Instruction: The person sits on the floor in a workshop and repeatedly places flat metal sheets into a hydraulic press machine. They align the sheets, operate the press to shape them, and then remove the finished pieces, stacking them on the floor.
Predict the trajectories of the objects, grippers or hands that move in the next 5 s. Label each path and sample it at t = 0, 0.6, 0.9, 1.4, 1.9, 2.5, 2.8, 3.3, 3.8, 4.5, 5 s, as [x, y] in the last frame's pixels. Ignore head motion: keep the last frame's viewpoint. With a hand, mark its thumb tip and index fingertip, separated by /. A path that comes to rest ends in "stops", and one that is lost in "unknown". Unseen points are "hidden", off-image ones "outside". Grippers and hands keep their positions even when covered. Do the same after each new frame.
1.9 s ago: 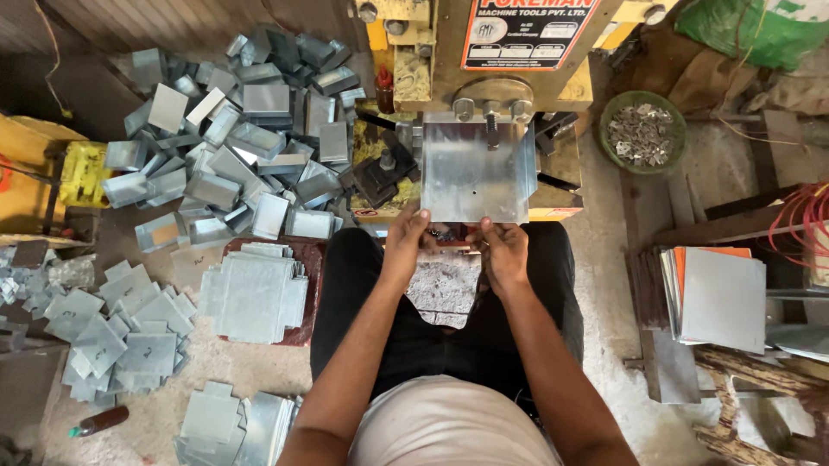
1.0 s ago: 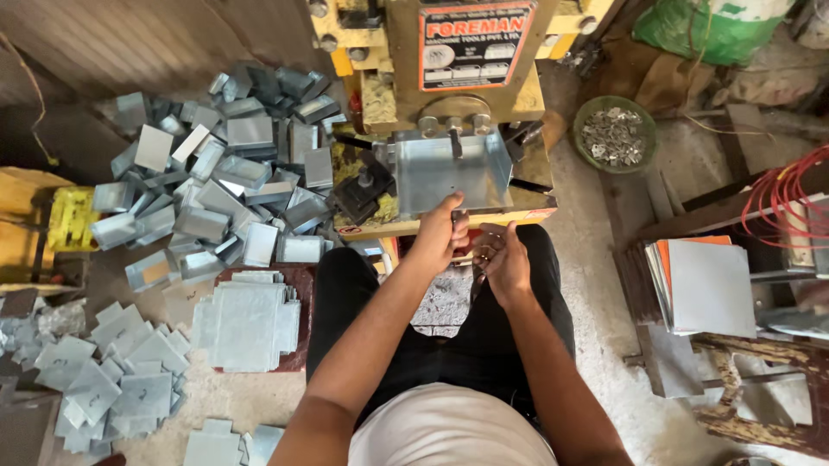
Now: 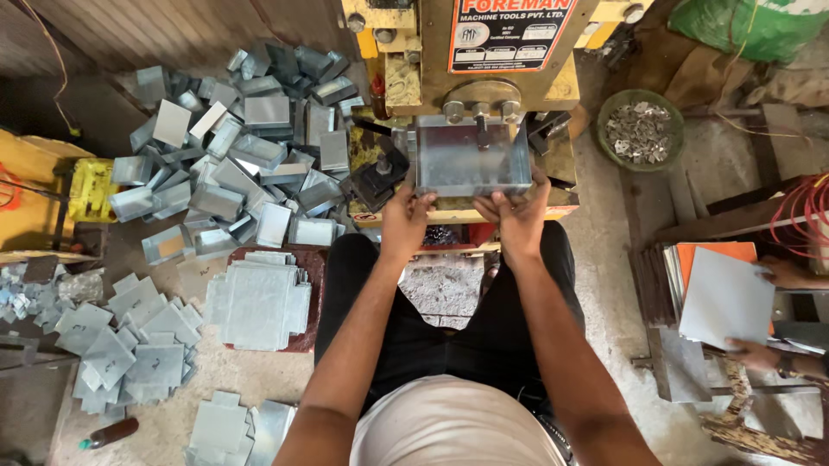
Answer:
notched galvanized metal sheet: [471, 158] [473, 146] [476, 146] [404, 226] [241, 147] stops
notched galvanized metal sheet: [258, 303] [258, 303] [258, 303] [258, 303] [258, 303] [248, 294] [248, 288] [255, 214] [461, 223] [474, 180] [474, 181]
left hand: [430, 197]/[419, 169] [425, 185]/[391, 161] [429, 196]/[408, 163] [371, 238]/[366, 228] [272, 242]/[240, 231] [259, 322]/[233, 339] [246, 319]/[238, 337] [235, 263]/[237, 252] [421, 237]/[423, 218] [423, 217]/[426, 199] [400, 197]/[428, 209]
right hand: [495, 194]/[525, 168] [494, 191]/[534, 162] [510, 183]/[525, 157] [451, 244]/[458, 204] [403, 267]/[389, 259] [405, 264]/[394, 260] [398, 267]/[390, 262] [419, 254]/[410, 235] [521, 258]/[510, 241] [529, 219]/[539, 186] [565, 197]/[540, 190]

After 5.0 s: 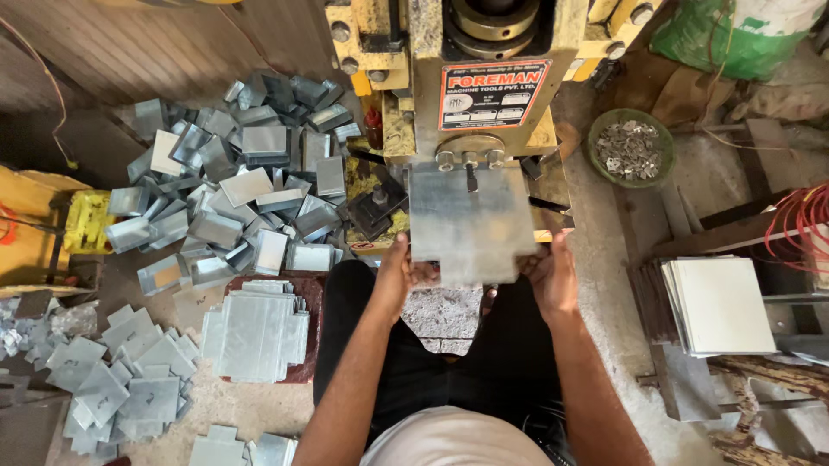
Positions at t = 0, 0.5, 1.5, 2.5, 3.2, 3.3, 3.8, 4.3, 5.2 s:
notched galvanized metal sheet: [471, 217] [500, 215] [467, 213] [464, 199] [461, 199] [463, 200] [467, 195] [480, 225] [462, 193]
left hand: [399, 235]/[427, 245] [403, 253]/[438, 239] [412, 261]/[423, 263] [401, 241]/[444, 245] [429, 245]/[430, 232] [431, 246]/[432, 234] [464, 297]/[457, 274] [465, 251]/[470, 272] [422, 231]/[410, 204]
right hand: [560, 234]/[536, 226] [556, 221]/[547, 208] [526, 261]/[528, 231] [524, 200]/[513, 200] [484, 245]/[472, 255] [485, 245]/[476, 252] [490, 247]/[484, 244] [546, 238]/[515, 230] [485, 227]/[516, 188]

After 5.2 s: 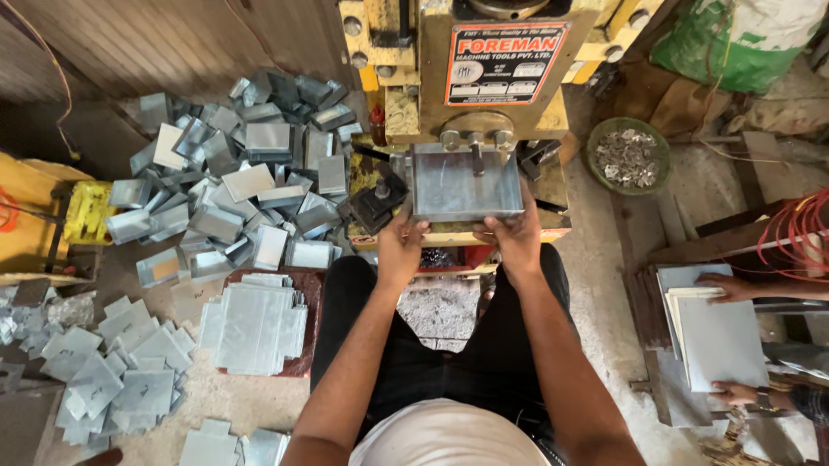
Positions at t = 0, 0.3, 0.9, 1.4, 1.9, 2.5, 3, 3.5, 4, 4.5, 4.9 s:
notched galvanized metal sheet: [466, 184] [469, 181] [474, 186] [367, 251] [271, 123] stops
notched galvanized metal sheet: [253, 326] [253, 326] [253, 326] [253, 326] [231, 319] [249, 324] [246, 271] [448, 241] [465, 204] [465, 206] [470, 198]
left hand: [425, 222]/[414, 196] [425, 221]/[409, 195] [433, 236]/[428, 222] [351, 272]/[357, 270] [293, 289]/[274, 276] [226, 351]/[214, 373] [228, 304]/[240, 307] [403, 247]/[409, 246] [416, 238]/[421, 225] [402, 227]/[421, 236] [391, 226]/[422, 223]
right hand: [487, 220]/[519, 181] [490, 215]/[516, 186] [516, 222]/[527, 199] [421, 283]/[429, 231] [392, 291]/[383, 274] [404, 280]/[396, 273] [413, 280]/[404, 269] [497, 281]/[491, 264] [515, 235]/[523, 209] [544, 215]/[521, 202] [546, 189]/[519, 190]

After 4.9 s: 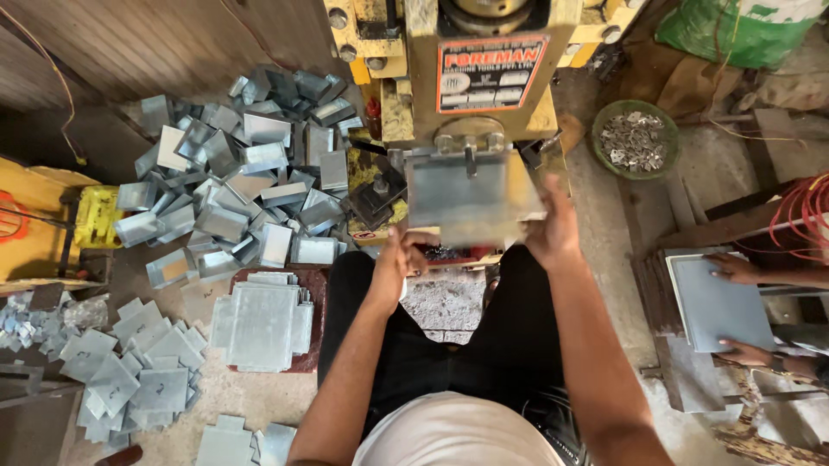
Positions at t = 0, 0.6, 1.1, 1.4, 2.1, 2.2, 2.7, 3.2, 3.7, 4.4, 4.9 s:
notched galvanized metal sheet: [471, 197] [473, 209] [470, 201] [464, 204] [474, 177] [467, 188] [458, 188] [462, 193] [467, 175] [474, 224] [465, 179]
left hand: [391, 229]/[423, 224] [450, 258]/[432, 224] [422, 240]/[430, 236] [414, 239]/[424, 233] [377, 227]/[418, 225] [385, 226]/[428, 234] [421, 231]/[417, 216] [428, 243]/[426, 225] [463, 236]/[463, 243] [399, 225]/[433, 221] [428, 222]/[412, 192]
right hand: [549, 185]/[522, 186] [492, 330]/[478, 328] [522, 238]/[530, 206] [519, 231]/[522, 204] [564, 183]/[526, 182] [533, 181]/[514, 185] [482, 248]/[481, 233] [482, 237]/[478, 235] [494, 234]/[494, 224] [536, 223]/[532, 192] [488, 217]/[522, 182]

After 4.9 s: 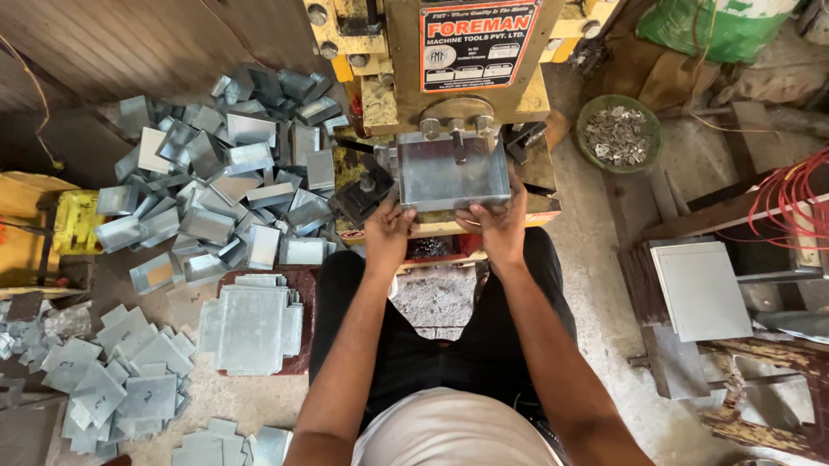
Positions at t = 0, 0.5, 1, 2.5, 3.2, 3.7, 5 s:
notched galvanized metal sheet: [452, 172] [451, 173] [460, 171] [218, 218] stops
notched galvanized metal sheet: [250, 328] [250, 328] [250, 328] [236, 328] [243, 273] [413, 240] [463, 186]
left hand: [415, 213]/[400, 185] [406, 209]/[394, 203] [400, 218]/[403, 207] [268, 323]/[242, 317] [216, 299]/[230, 303] [366, 252]/[374, 245] [383, 217]/[415, 216]
right hand: [475, 207]/[508, 172] [474, 203]/[506, 174] [509, 201]/[507, 186] [385, 293]/[373, 279] [390, 293]/[381, 276] [478, 267]/[475, 248] [535, 175]/[512, 179]

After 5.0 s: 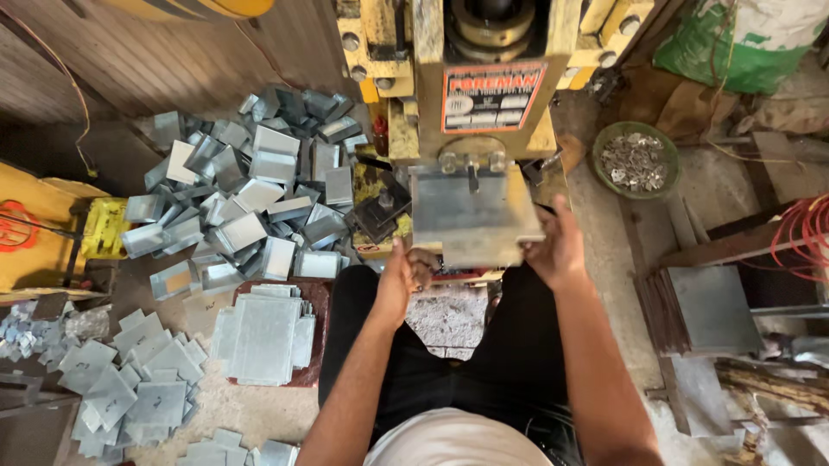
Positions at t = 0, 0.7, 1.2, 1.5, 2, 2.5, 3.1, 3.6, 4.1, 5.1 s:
notched galvanized metal sheet: [474, 214] [473, 222] [466, 218] [465, 216] [469, 205] [467, 202] [463, 208] [466, 207] [471, 186] [468, 218]
left hand: [396, 241]/[426, 240] [433, 252]/[431, 238] [420, 255]/[426, 243] [403, 244]/[423, 254] [409, 238]/[444, 259] [433, 245]/[438, 242] [426, 254]/[432, 243] [427, 253]/[422, 235] [454, 274]/[459, 264] [445, 267]/[414, 235]
right hand: [545, 205]/[522, 208] [546, 259]/[549, 249] [524, 247]/[524, 227] [539, 232]/[524, 227] [519, 204]/[510, 205] [494, 254]/[486, 247] [490, 255]/[485, 257] [488, 251]/[486, 254] [494, 255]/[501, 237] [484, 262]/[532, 236]

